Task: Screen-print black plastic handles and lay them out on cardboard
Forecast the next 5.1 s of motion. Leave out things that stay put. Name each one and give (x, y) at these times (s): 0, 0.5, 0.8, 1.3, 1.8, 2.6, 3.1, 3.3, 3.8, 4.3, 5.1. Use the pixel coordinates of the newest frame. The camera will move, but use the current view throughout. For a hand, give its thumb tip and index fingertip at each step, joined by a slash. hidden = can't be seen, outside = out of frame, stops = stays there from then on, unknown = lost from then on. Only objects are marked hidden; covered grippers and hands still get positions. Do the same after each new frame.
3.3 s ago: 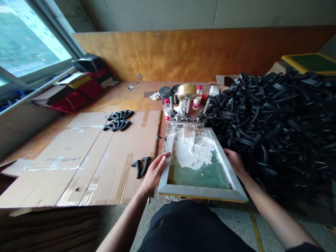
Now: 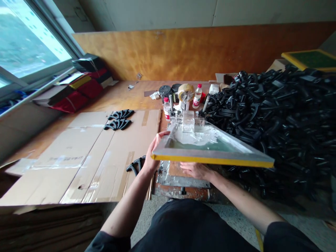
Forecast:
aluminium screen-printing frame with yellow edge: (202, 143) (193, 159) (193, 158) (192, 158) (202, 127) (201, 125) (201, 125) (201, 125) (201, 125) (195, 158) (192, 158)
clear ink-stained squeegee: (188, 122) (187, 136) (188, 165) (187, 151) (188, 113) (188, 113) (188, 113) (188, 113) (188, 113) (188, 113) (188, 164)
curved black plastic handle: hidden hidden hidden hidden (188, 156) (126, 177) (126, 172) stops
curved black plastic handle: hidden hidden hidden hidden hidden hidden (211, 145) (212, 146) (188, 156) hidden hidden
left hand: (159, 136)/(168, 135) (171, 164)/(168, 157) (171, 164)/(169, 159) (171, 164)/(169, 157) (159, 126)/(167, 125) (132, 173)/(134, 180) (148, 149)/(146, 156) (157, 139)/(156, 145) (158, 117)/(169, 123) (167, 160)/(169, 155) (171, 165)/(169, 158)
right hand: (183, 170)/(181, 162) (191, 140)/(191, 131) (191, 162)/(190, 165) (185, 156)/(183, 152) (209, 138)/(210, 141) (224, 156)/(219, 156) (215, 151)/(212, 154) (215, 150)/(212, 152) (190, 161)/(185, 156) (215, 146)/(214, 147) (193, 164)/(191, 167)

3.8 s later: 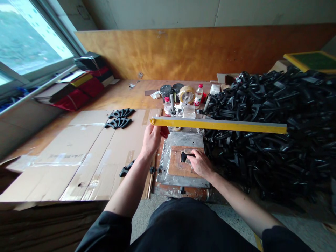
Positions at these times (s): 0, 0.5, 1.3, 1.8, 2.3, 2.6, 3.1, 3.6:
aluminium screen-printing frame with yellow edge: (202, 125) (195, 158) (192, 157) (192, 158) (203, 123) stops
clear ink-stained squeegee: (189, 113) (189, 113) (188, 164) (186, 148) (190, 113) stops
curved black plastic handle: (188, 156) hidden hidden hidden (190, 157) (182, 159) (118, 181) (122, 177)
left hand: (159, 116)/(170, 122) (167, 159)/(169, 154) (171, 164)/(169, 157) (171, 163)/(169, 156) (157, 123)/(168, 122) (184, 158)/(189, 164) (123, 178)/(125, 182) (131, 175)/(125, 176)
right hand: (190, 160)/(185, 156) (215, 147)/(215, 147) (192, 164)/(191, 167) (185, 153)/(181, 147) (202, 145)/(205, 147) (186, 161)/(188, 161) (223, 157)/(219, 152) (227, 143)/(225, 137)

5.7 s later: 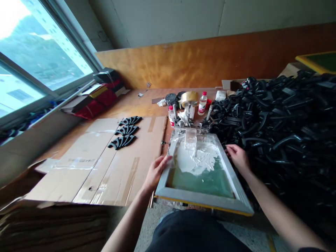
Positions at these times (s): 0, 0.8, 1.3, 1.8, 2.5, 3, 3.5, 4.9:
aluminium screen-printing frame with yellow edge: (198, 167) (197, 167) (197, 168) (205, 137) (201, 135) (205, 135) (200, 167) (202, 164)
clear ink-stained squeegee: (191, 139) (188, 171) (188, 144) (189, 123) stops
curved black plastic handle: hidden hidden hidden (190, 165) (140, 173) stops
left hand: (167, 157)/(172, 157) (173, 169)/(171, 162) (171, 167)/(170, 158) (162, 137)/(168, 135) (146, 175)/(143, 184) (156, 135)/(161, 136) (166, 163)/(171, 160) (159, 154)/(170, 155)
right hand: (224, 148)/(221, 147) (194, 171)/(192, 173) (190, 145)/(188, 134) (195, 166)/(199, 165) (228, 167)/(222, 164) (187, 167)/(189, 167) (220, 146)/(220, 144) (207, 129)/(208, 123)

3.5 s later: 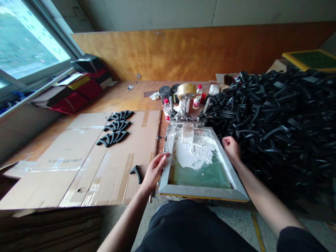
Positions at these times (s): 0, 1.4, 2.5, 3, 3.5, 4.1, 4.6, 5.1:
aluminium screen-printing frame with yellow edge: (197, 160) (199, 157) (203, 130) (202, 127) (195, 161) (193, 159) (194, 160) (204, 132)
clear ink-stained squeegee: (187, 132) (187, 132) (187, 132) (187, 132) (187, 132) (189, 169) (189, 156) (191, 115)
curved black plastic handle: hidden hidden (215, 150) (185, 160) hidden hidden hidden (190, 160)
left hand: (166, 157)/(170, 155) (159, 148)/(169, 149) (137, 175)/(137, 187) (156, 122)/(165, 126) (170, 163)/(167, 155) (171, 165)/(169, 160) (171, 165)/(169, 158) (157, 129)/(167, 128)
right hand: (217, 139)/(217, 136) (206, 122)/(206, 116) (219, 151)/(215, 149) (184, 162)/(180, 156) (221, 145)/(219, 144) (195, 168)/(192, 169) (188, 160)/(185, 157) unknown

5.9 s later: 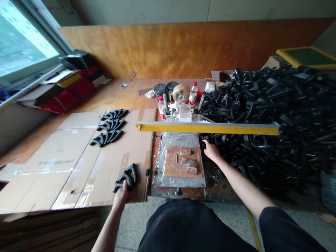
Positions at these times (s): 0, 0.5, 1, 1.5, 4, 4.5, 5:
aluminium screen-printing frame with yellow edge: (195, 127) (195, 127) (198, 126) (191, 158) (200, 126) (200, 126) (191, 159)
curved black plastic handle: (204, 143) (183, 156) (179, 157) hidden (117, 189) stops
curved black plastic handle: hidden hidden hidden hidden (205, 143) (182, 158) hidden
left hand: (127, 179)/(131, 186) (142, 148)/(143, 155) (151, 119)/(163, 123) (161, 158)/(164, 154) (126, 183)/(127, 192) (145, 141)/(149, 142) (160, 159)/(162, 154)
right hand: (207, 149)/(204, 141) (193, 157)/(185, 154) (178, 162)/(176, 156) (216, 147)/(216, 146) (210, 153)/(206, 146) (185, 157)/(189, 157) unknown

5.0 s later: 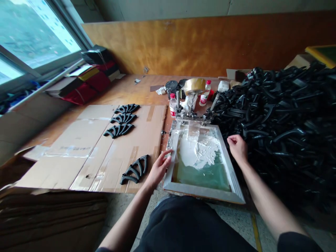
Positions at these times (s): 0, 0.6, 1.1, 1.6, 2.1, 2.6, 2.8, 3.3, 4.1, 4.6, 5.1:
aluminium screen-printing frame with yellow edge: (200, 159) (196, 156) (197, 157) (213, 124) (210, 122) (210, 122) (210, 122) (210, 122) (210, 122) (210, 122) (205, 147)
clear ink-stained squeegee: (193, 131) (192, 165) (192, 150) (196, 110) stops
curved black plastic handle: (145, 163) (145, 163) (145, 163) (145, 163) (145, 163) (145, 163) (145, 163) (142, 162) (124, 144) (121, 144) (121, 144)
curved black plastic handle: (140, 167) (140, 167) (140, 167) (140, 167) (140, 167) (140, 167) (140, 167) (138, 164) (117, 144) stops
curved black plastic handle: (134, 172) (134, 172) (134, 172) (134, 172) (134, 172) (134, 172) (134, 172) (131, 167) (110, 144) stops
curved black plastic handle: (129, 178) (129, 178) (129, 178) (129, 178) (129, 178) (129, 178) (129, 178) (122, 174) (102, 144) (105, 145) (105, 145)
curved black plastic handle: hidden hidden hidden (193, 157) (170, 166) (124, 185) (123, 182) (119, 183) (95, 146) (100, 147) (100, 147)
curved black plastic handle: hidden hidden hidden hidden hidden (230, 166) (234, 155) (187, 156) (186, 155) hidden hidden
left hand: (170, 156)/(172, 151) (174, 163)/(172, 157) (174, 161)/(172, 156) (163, 120)/(173, 120) (171, 166)/(175, 170) (133, 176)/(137, 183) (133, 176)/(132, 185) (149, 168)/(138, 167) (118, 153)/(116, 148) (135, 141)/(132, 137) (164, 135)/(174, 138)

